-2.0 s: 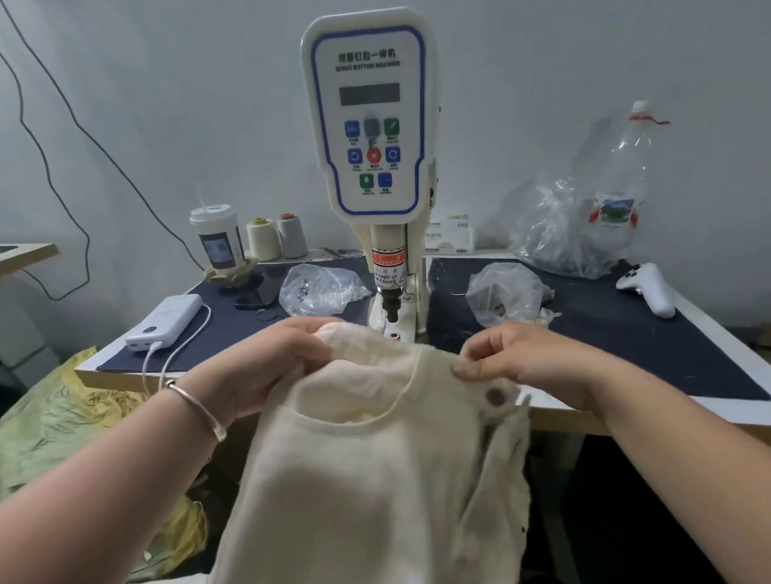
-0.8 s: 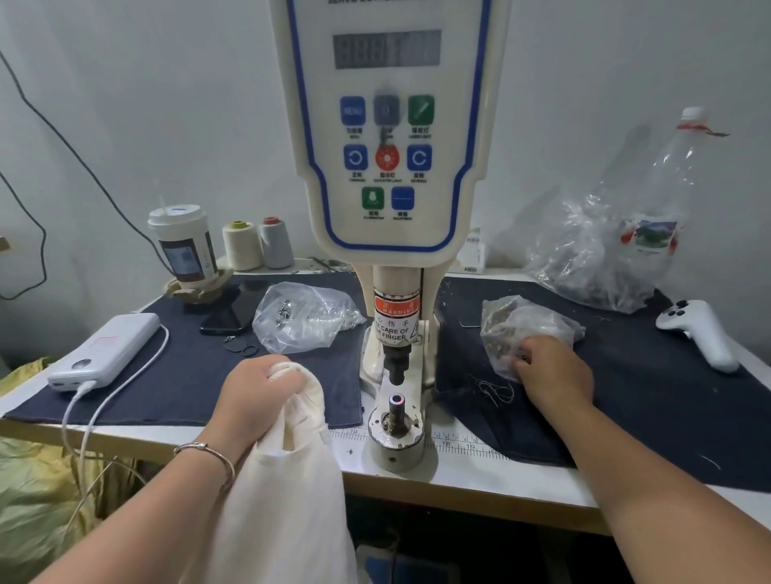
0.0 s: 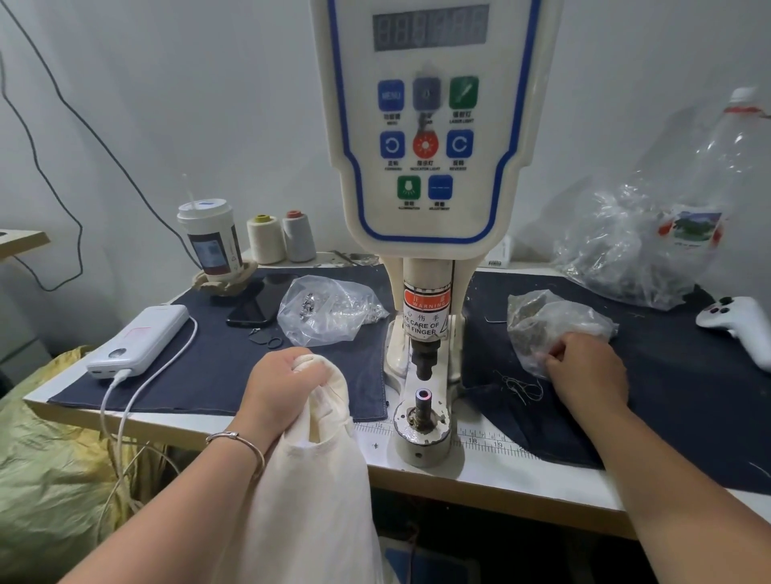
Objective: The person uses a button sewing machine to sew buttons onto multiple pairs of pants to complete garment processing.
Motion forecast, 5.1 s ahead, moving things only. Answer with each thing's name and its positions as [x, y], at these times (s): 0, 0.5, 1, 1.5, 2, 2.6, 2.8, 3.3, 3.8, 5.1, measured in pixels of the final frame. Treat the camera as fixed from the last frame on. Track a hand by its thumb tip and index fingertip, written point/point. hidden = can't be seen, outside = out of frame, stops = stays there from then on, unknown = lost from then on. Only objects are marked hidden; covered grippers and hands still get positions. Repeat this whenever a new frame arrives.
cream trousers: [307, 488] [309, 491] [309, 490] [308, 491] [311, 492] [316, 486] [319, 469] [313, 459] [313, 454] [311, 502]
small metal button cap: hidden hidden [453, 367] [436, 374] hidden hidden hidden hidden hidden hidden
left hand: [318, 372]/[305, 383] [318, 373]/[308, 384] [318, 374]/[309, 384] [319, 373]/[313, 385] [319, 374]/[312, 384] [318, 369]/[312, 383] [309, 369]/[309, 382] [309, 359]/[314, 372] [307, 361]/[308, 377] [311, 366]/[315, 378]
right hand: [544, 353]/[551, 362] [555, 339]/[558, 348] [440, 374]/[437, 384] [423, 381]/[425, 389] [428, 394]/[423, 384] [303, 369]/[296, 374] [297, 276]/[293, 283] [311, 333]/[318, 327] [310, 319]/[311, 320] [297, 406]/[312, 422]

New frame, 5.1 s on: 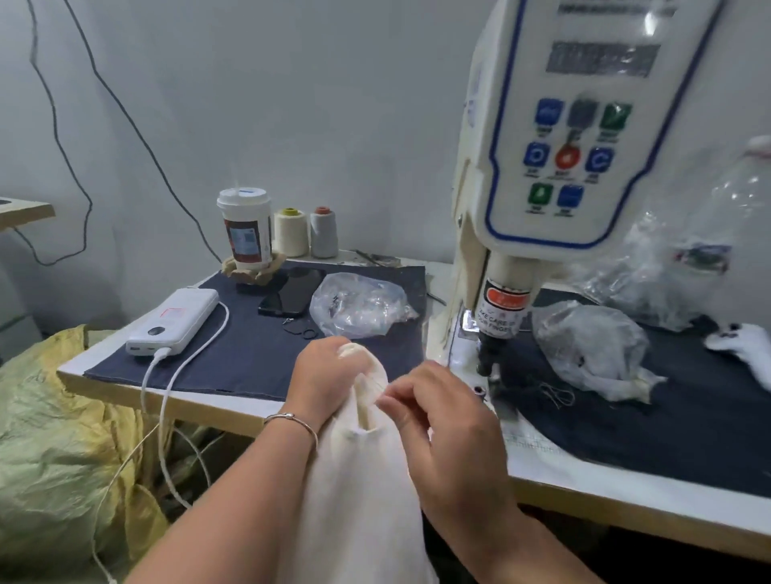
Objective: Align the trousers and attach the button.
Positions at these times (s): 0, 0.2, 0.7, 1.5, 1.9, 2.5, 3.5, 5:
cream trousers: [355, 488] [356, 482] [354, 479] [353, 484] [355, 485] [355, 542] outside [464, 504]
left hand: [359, 357]/[359, 369] [360, 359]/[351, 369] [361, 363]/[349, 373] [357, 360]/[353, 372] [359, 363]/[353, 372] [379, 412]/[370, 408] [474, 470]/[497, 433] [427, 365]/[429, 389]
right hand: [382, 389]/[391, 406] [507, 396]/[510, 404] [480, 374]/[489, 386] [474, 377]/[484, 384] [474, 380]/[483, 386] [585, 437]/[572, 445] [565, 508]/[580, 536] [502, 390]/[496, 416]

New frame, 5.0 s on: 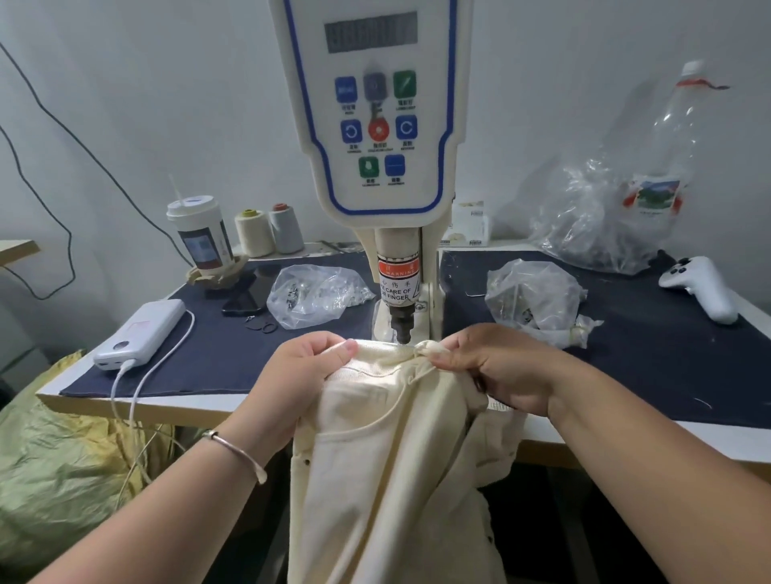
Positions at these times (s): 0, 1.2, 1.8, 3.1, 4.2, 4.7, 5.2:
cream trousers: [395, 464] [392, 446] [390, 446] [393, 453] [409, 516] [444, 549] [444, 539]
small metal button cap: hidden hidden hidden [409, 356] [449, 423] [511, 435] [565, 418]
left hand: [357, 341]/[358, 363] [373, 367]/[379, 369] [370, 360]/[377, 368] [360, 363]/[367, 369] [363, 404]/[384, 410] outside/[331, 556] [315, 501]/[368, 467]
right hand: [424, 354]/[426, 379] [417, 347]/[416, 377] [424, 349]/[412, 367] [427, 353]/[418, 364] [483, 417]/[470, 422] [548, 415]/[517, 418] [590, 400]/[553, 402]

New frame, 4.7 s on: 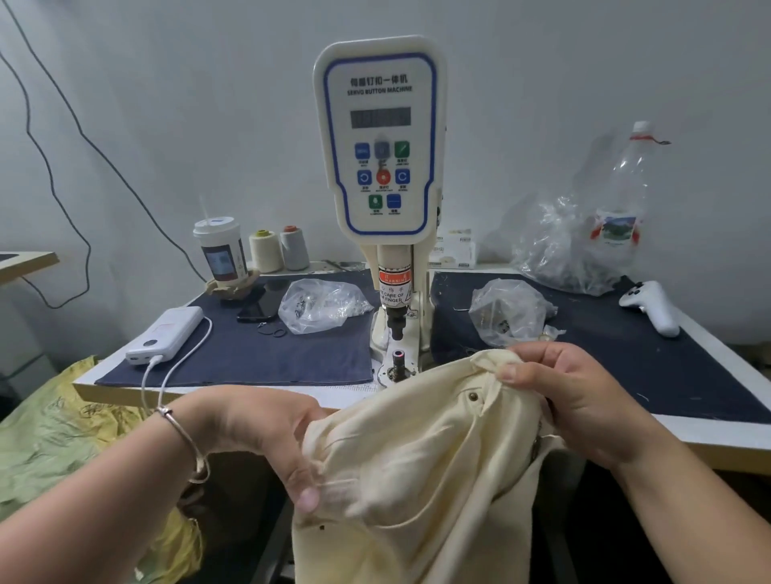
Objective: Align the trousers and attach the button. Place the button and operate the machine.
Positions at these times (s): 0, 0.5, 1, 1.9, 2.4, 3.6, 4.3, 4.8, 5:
cream trousers: [422, 476] [422, 476] [416, 476] [328, 416] [331, 398] [330, 426] [329, 431] stops
small metal button cap: [472, 395] [513, 387] [478, 407] hidden hidden hidden hidden hidden hidden
small metal button cap: hidden hidden hidden hidden hidden [433, 348] [398, 340] [397, 339] hidden
left hand: [306, 510]/[336, 491] [329, 437]/[366, 426] [354, 408]/[374, 406] [344, 365]/[335, 370] [343, 376]/[345, 380] [342, 370]/[344, 374] stops
right hand: [496, 377]/[479, 387] [534, 376]/[509, 381] [498, 393]/[501, 392] [497, 323]/[498, 323] [494, 323]/[498, 326] [436, 345]/[434, 339] [401, 350]/[399, 339] [418, 354]/[403, 334] [417, 352]/[406, 332]

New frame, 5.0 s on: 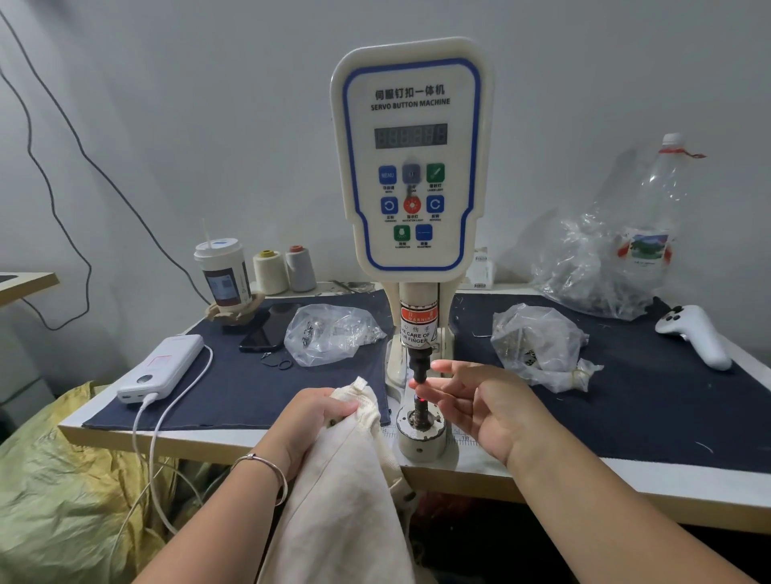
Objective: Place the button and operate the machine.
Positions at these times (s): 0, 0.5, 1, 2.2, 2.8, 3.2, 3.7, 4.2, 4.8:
cream trousers: [341, 494] [341, 496] [357, 536] [434, 486] [441, 482] [443, 490] [441, 489] stops
left hand: [355, 413]/[353, 422] [355, 411]/[351, 419] [382, 462]/[394, 460] [395, 375]/[399, 399] [402, 389]/[404, 395] [404, 393]/[407, 399] [395, 405]/[405, 404] stops
right hand: [443, 397]/[429, 371] [438, 391]/[432, 371] [413, 505]/[417, 415] [476, 438]/[470, 426] [456, 390]/[493, 407] [465, 368]/[502, 402] [461, 375]/[500, 406] stops

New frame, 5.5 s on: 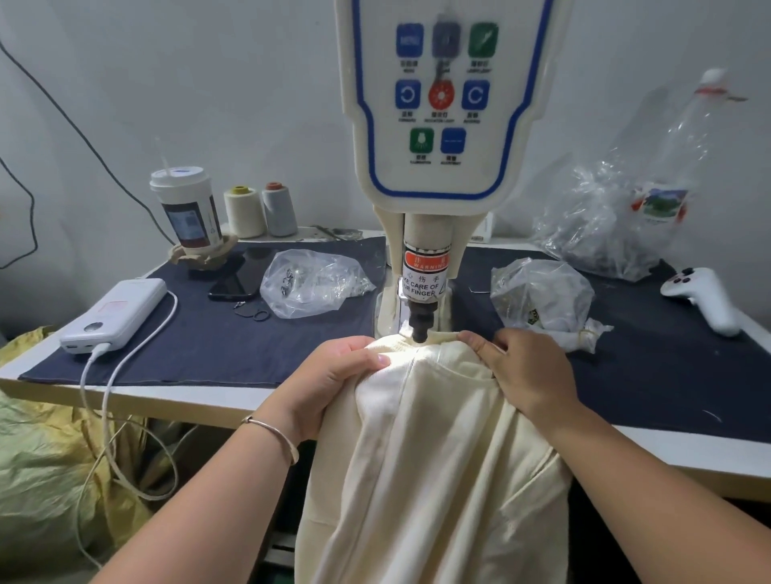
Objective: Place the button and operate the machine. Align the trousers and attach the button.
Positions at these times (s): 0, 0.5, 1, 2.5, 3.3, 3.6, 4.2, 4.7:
cream trousers: [434, 464] [292, 458] [271, 429] [293, 461] [310, 462] [309, 464] [307, 470] [305, 476]
small metal button tack: hidden hidden hidden hidden [525, 383] [524, 384] [424, 351] [415, 352]
left hand: [390, 365]/[393, 364] [279, 366]/[279, 374] [266, 365]/[264, 376] [288, 368]/[275, 366] [293, 367]/[289, 366] [291, 369]/[281, 367] [294, 369]/[283, 369] [294, 369]/[286, 372]
right hand: [463, 331]/[505, 367] [309, 381]/[318, 380] [297, 303]/[292, 311] [369, 386]/[374, 400] [534, 376]/[529, 379] [518, 377]/[524, 385] [426, 352]/[424, 351] [413, 354]/[415, 350]

